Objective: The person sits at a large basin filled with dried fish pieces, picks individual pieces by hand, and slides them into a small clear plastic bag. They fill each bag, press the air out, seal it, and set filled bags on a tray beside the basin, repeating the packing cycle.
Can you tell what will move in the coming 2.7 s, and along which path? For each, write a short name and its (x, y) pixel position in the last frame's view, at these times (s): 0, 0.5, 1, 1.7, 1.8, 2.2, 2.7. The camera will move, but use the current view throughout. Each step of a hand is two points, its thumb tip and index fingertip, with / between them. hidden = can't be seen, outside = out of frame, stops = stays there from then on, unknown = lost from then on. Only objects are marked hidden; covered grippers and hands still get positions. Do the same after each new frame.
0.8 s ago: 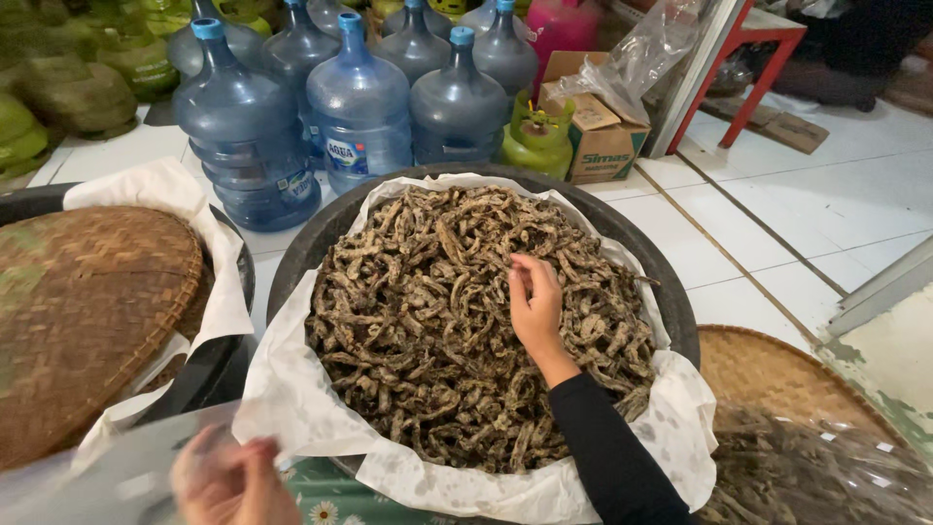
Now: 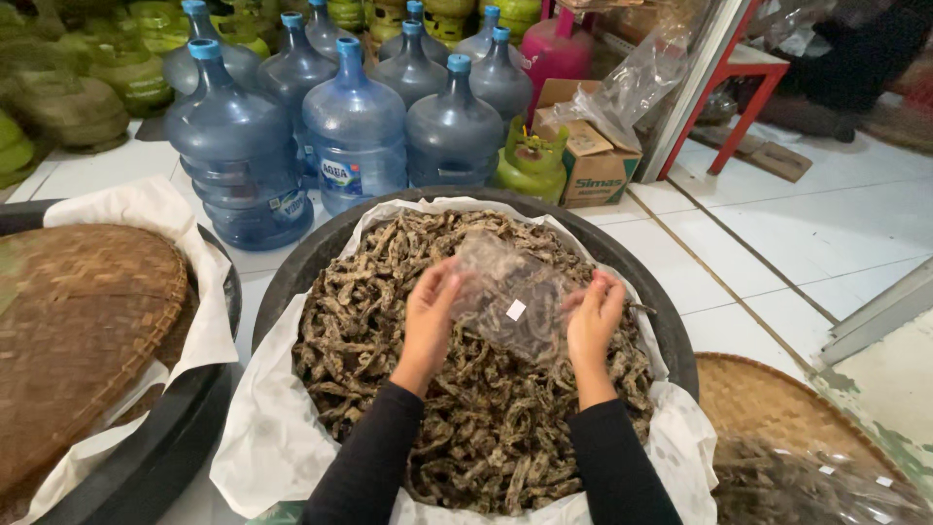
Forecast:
small clear plastic bag: (510, 296) (433, 286) (410, 282) (393, 284) (406, 256) (436, 268) (513, 286)
left hand: (458, 281)/(459, 260) (373, 270)/(386, 280) (408, 279)/(399, 298) (456, 294)/(434, 256) (456, 296)/(445, 256) (478, 313)/(483, 268) (524, 371)/(523, 317)
right hand: (600, 279)/(592, 278) (582, 289)/(597, 274) (450, 343)/(438, 322) (459, 340)/(452, 312) (463, 332)/(459, 300) (491, 310)/(485, 278) (519, 290)/(525, 249)

